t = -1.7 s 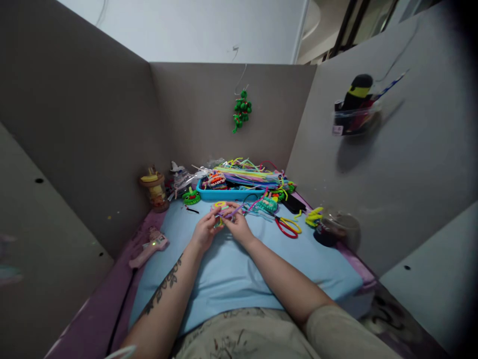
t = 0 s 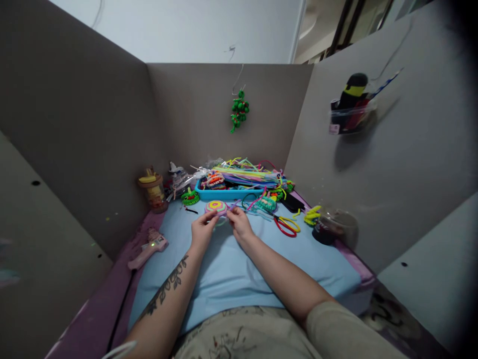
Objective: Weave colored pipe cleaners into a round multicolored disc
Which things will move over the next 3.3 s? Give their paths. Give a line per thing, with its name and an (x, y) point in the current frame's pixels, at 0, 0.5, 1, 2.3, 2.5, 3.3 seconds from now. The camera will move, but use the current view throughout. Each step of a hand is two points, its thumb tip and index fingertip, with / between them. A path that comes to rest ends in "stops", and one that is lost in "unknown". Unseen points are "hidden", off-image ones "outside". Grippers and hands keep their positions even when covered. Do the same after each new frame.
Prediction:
left hand: (219, 217)/(216, 211) (220, 218)/(217, 210) (219, 218)/(216, 211) (216, 216)/(214, 211) (217, 215)/(214, 211) (218, 216)/(206, 204)

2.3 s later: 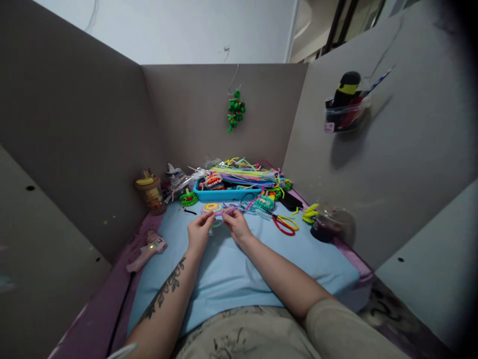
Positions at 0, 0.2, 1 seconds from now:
left hand: (215, 217)/(213, 212) (215, 216)/(213, 211) (217, 217)/(205, 205)

